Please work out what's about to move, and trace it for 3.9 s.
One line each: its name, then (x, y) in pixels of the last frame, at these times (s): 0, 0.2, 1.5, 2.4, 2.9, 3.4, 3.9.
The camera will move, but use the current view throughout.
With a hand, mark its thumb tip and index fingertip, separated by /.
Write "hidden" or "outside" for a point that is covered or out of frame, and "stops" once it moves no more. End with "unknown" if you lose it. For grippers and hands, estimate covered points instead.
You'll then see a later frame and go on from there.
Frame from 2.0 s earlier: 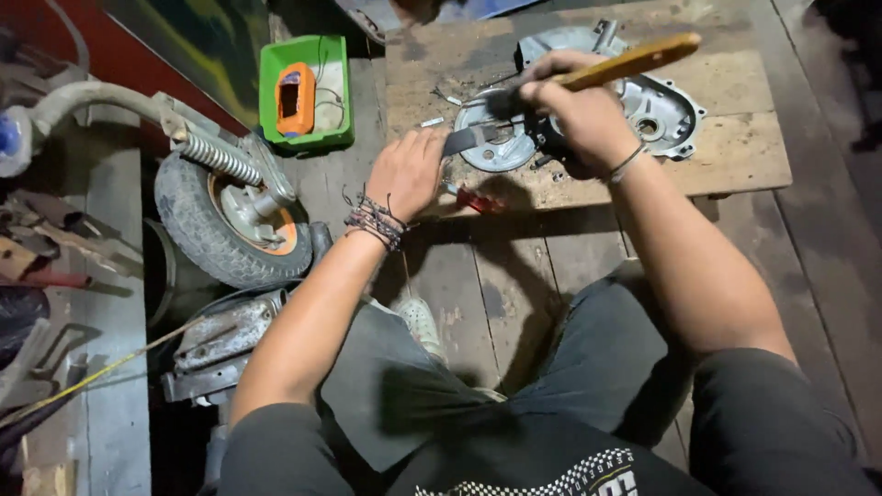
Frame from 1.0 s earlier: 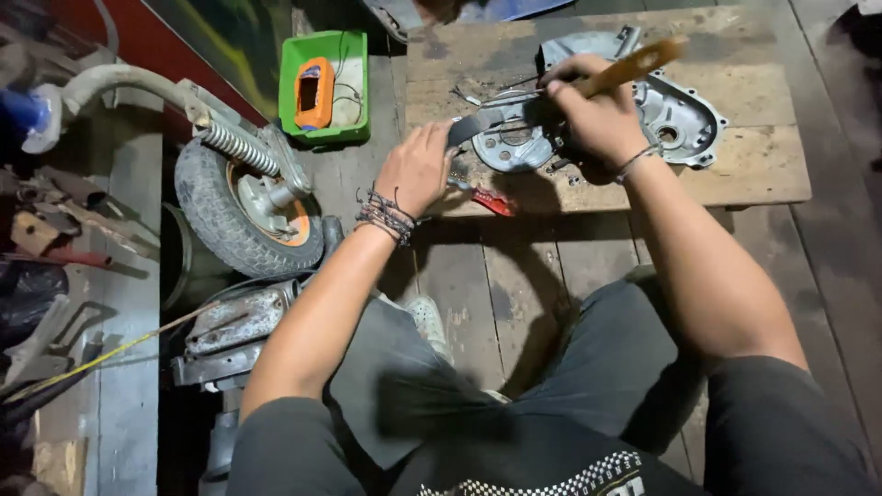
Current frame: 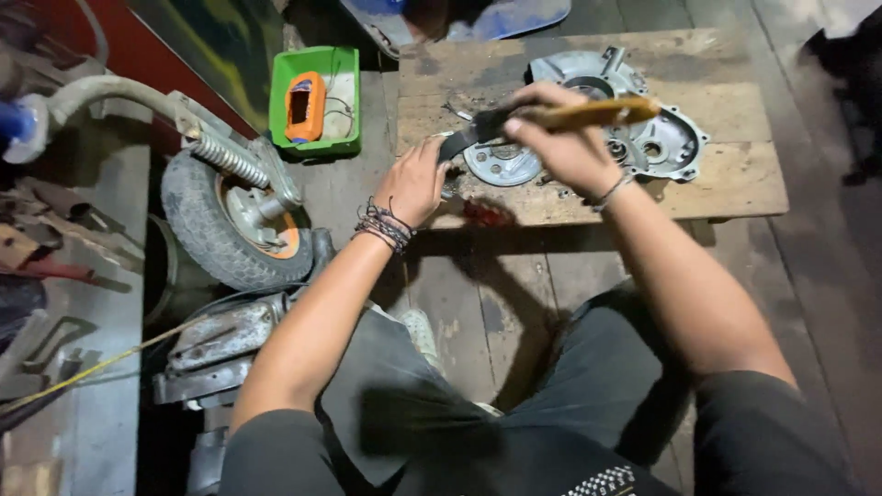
curved metal brake shoe: (456, 143) (457, 147) (436, 138) (434, 143) (433, 156) (424, 151) (413, 154)
paintbrush with yellow wooden handle: (562, 117) (559, 116) (522, 138) (524, 143) (508, 141) (509, 159) (529, 157)
left hand: (443, 164)/(441, 134) (444, 169)/(445, 140) (432, 146)/(426, 161) (424, 148)/(420, 148) (421, 146)/(434, 137) (409, 138)/(420, 128) (403, 131)/(419, 112)
right hand: (516, 119)/(509, 106) (529, 132)/(523, 117) (473, 156)/(468, 152) (479, 154)/(470, 142) (464, 144)/(457, 135) (464, 187)/(456, 182) (484, 182)/(474, 176)

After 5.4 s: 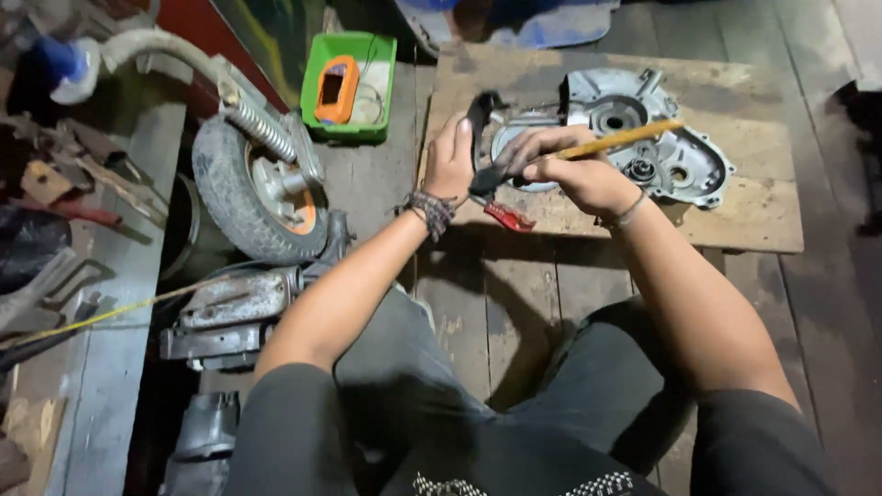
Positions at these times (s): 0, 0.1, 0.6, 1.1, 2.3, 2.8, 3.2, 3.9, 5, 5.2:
curved metal brake shoe: (480, 138) (477, 142) (482, 155) (477, 144) (464, 147) (475, 143) (494, 163) (463, 140) (494, 163) (497, 161)
paintbrush with yellow wooden handle: (572, 153) (583, 140) (549, 169) (587, 130) (513, 162) (521, 157) (566, 155) (566, 140) (576, 134) (621, 114)
left hand: (463, 120)/(475, 109) (465, 115)/(471, 106) (469, 146)/(486, 134) (464, 138)/(480, 139) (449, 141)/(457, 126) (466, 139)/(467, 128) (482, 159)/(484, 137) (458, 134)/(457, 124) (488, 161)/(486, 160) (491, 162)/(497, 135)
right hand: (521, 173)/(514, 171) (531, 159)/(522, 156) (509, 165)/(500, 160) (537, 136)/(525, 137) (488, 181)/(495, 194) (496, 171)/(503, 176) (516, 134)/(518, 130) (516, 142)/(514, 148) (530, 143)/(531, 134) (580, 116)/(579, 102)

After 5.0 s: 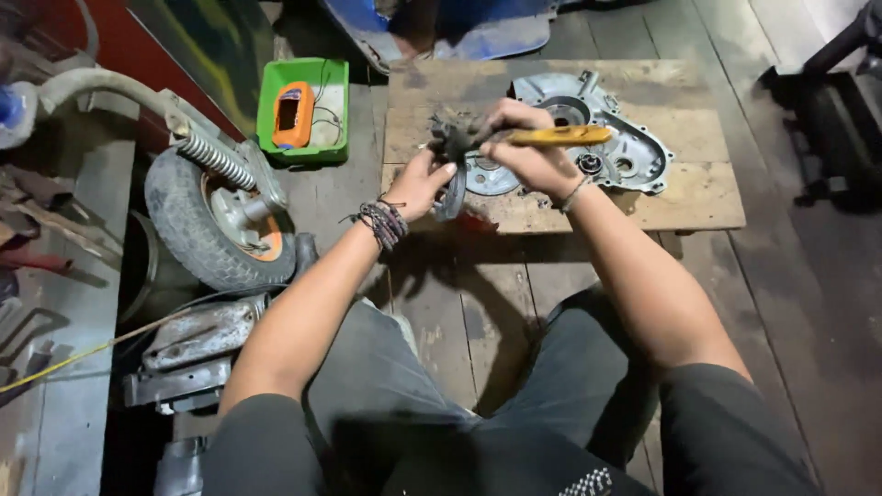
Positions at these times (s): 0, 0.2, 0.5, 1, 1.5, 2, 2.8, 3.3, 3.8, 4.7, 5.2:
curved metal brake shoe: (456, 171) (458, 168) (441, 137) (425, 140) (419, 138) (425, 154) (421, 154) (433, 166) (452, 155) (432, 147) (424, 137)
paintbrush with yellow wooden handle: (528, 138) (567, 116) (518, 161) (518, 144) (523, 155) (525, 159) (511, 174) (522, 140) (515, 158) (544, 139) (524, 156)
left hand: (450, 170)/(449, 168) (452, 170)/(457, 144) (431, 134)/(426, 143) (417, 141)/(413, 131) (407, 131)/(401, 113) (415, 145)/(411, 134) (415, 150)/(408, 138) (427, 167)/(425, 157) (445, 153)/(453, 134) (420, 142)/(418, 130) (407, 127)/(415, 129)
right hand: (485, 149)/(485, 140) (530, 121)/(528, 107) (479, 176)/(475, 174) (472, 172)/(472, 166) (485, 180)/(479, 172) (488, 178)/(484, 168) (483, 191)/(476, 183) (478, 143)/(477, 132) (472, 157)/(475, 143) (493, 165)/(486, 156) (470, 181)/(471, 171)

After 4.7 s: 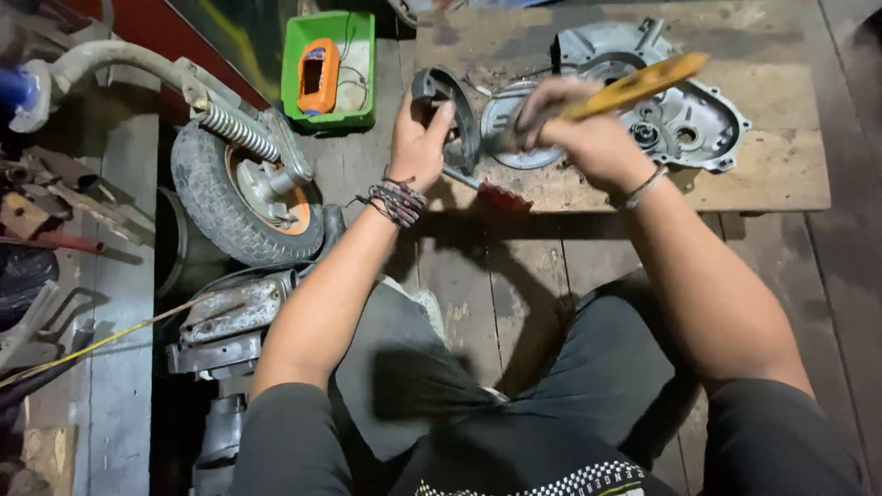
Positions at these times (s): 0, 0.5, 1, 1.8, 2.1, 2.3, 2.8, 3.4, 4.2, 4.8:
curved metal brake shoe: (462, 113) (453, 104) (474, 131) (472, 132) (474, 128) (483, 128) (490, 128) (485, 123) (481, 139) (457, 111)
paintbrush with yellow wooden handle: (593, 106) (568, 128) (591, 96) (631, 92) (628, 83) (613, 88) (625, 72) (614, 76) (623, 74) (563, 134)
left hand: (448, 109)/(447, 94) (434, 93)/(443, 95) (461, 128)/(467, 112) (443, 133)/(472, 106) (447, 124)/(472, 100) (456, 124)/(484, 100) (460, 128)/(482, 101) (456, 125)/(474, 97) (470, 151)/(477, 119) (453, 127)/(449, 92)
right hand: (531, 137)/(523, 127) (503, 157)/(505, 146) (538, 121)/(529, 102) (577, 113)/(575, 94) (580, 102)/(573, 87) (554, 120)/(547, 109) (581, 78)/(585, 82) (574, 85)/(576, 80) (567, 77)/(572, 81) (522, 144)/(520, 137)

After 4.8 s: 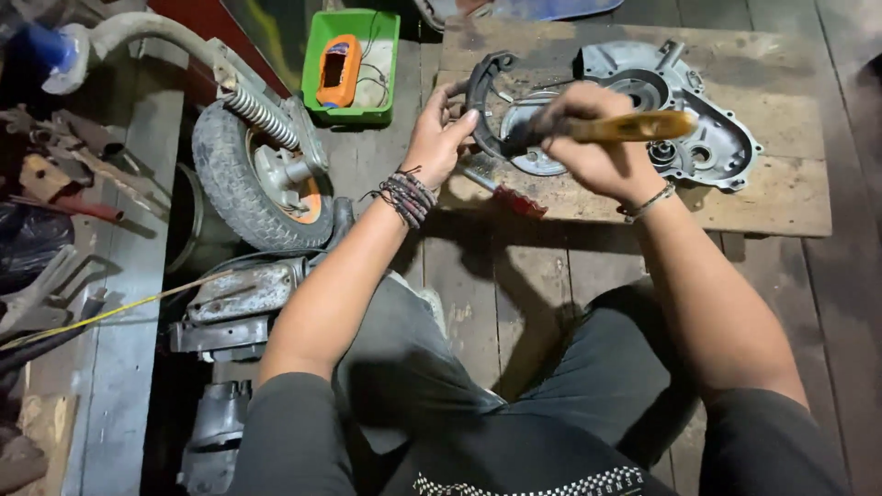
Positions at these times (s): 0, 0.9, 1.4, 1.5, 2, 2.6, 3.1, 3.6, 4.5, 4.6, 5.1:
curved metal brake shoe: (477, 105) (468, 115) (462, 127) (470, 131) (476, 124) (475, 116) (482, 122) (443, 98) (452, 112) (456, 118) (462, 119)
paintbrush with yellow wooden handle: (586, 131) (614, 120) (622, 116) (595, 128) (591, 119) (637, 102) (608, 115) (614, 105) (625, 110) (625, 119) (580, 139)
left hand: (473, 120)/(470, 85) (463, 124)/(461, 88) (457, 126)/(458, 93) (464, 133)/(471, 102) (474, 134)/(471, 99) (471, 131)/(470, 94) (476, 128)/(477, 92) (437, 99)/(435, 80) (438, 106)/(444, 101) (442, 108)/(449, 101) (449, 105)/(462, 92)
right hand: (544, 139)/(542, 131) (555, 154)/(545, 146) (545, 133)/(551, 127) (512, 146)/(511, 126) (521, 121)/(527, 97) (551, 117)/(550, 107) (532, 115)/(535, 105) (556, 111)/(558, 93) (565, 99)/(567, 80) (551, 115)/(553, 99) (510, 145)/(504, 129)

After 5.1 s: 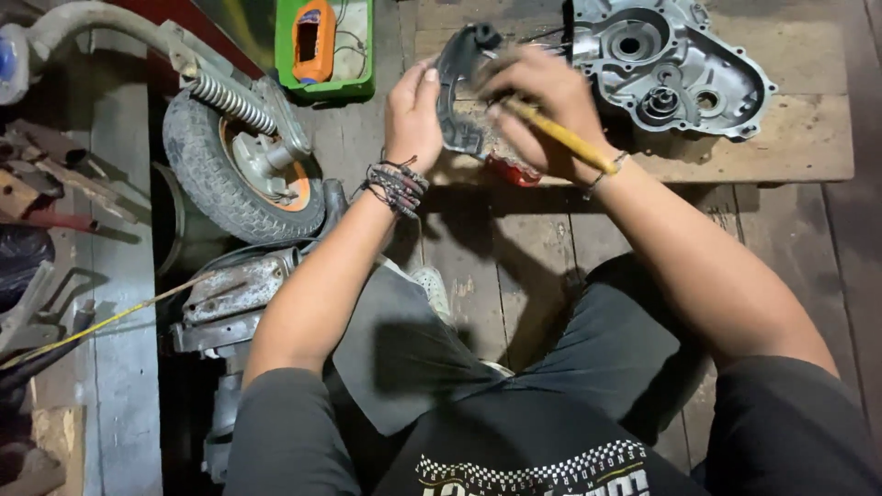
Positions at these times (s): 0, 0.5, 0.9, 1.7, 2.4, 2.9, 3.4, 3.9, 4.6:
curved metal brake shoe: (448, 88) (443, 91) (435, 79) (428, 102) (427, 109) (426, 113) (398, 76) (399, 68) (511, 70)
paintbrush with yellow wooden handle: (540, 124) (597, 69) (584, 109) (551, 109) (516, 117) (510, 117) (531, 134) stops
wire brush with red handle: (489, 161) (489, 161) (489, 161) (489, 161) (489, 161) (489, 161) (488, 157) (542, 93) (592, 40)
left hand: (431, 74)/(446, 58) (439, 78)/(458, 42) (422, 70)/(435, 29) (418, 89)/(408, 62) (421, 103)/(411, 96) (418, 101)/(405, 96) (386, 77)/(374, 63) (381, 75)/(362, 49) (450, 86)/(450, 62)
right hand: (495, 117)/(487, 99) (548, 106)/(530, 103) (516, 124)/(516, 111) (534, 137)/(532, 120) (528, 141)/(542, 126) (540, 113)/(545, 104) (508, 161)/(535, 158) (558, 89)/(579, 108) (554, 45)/(564, 44)

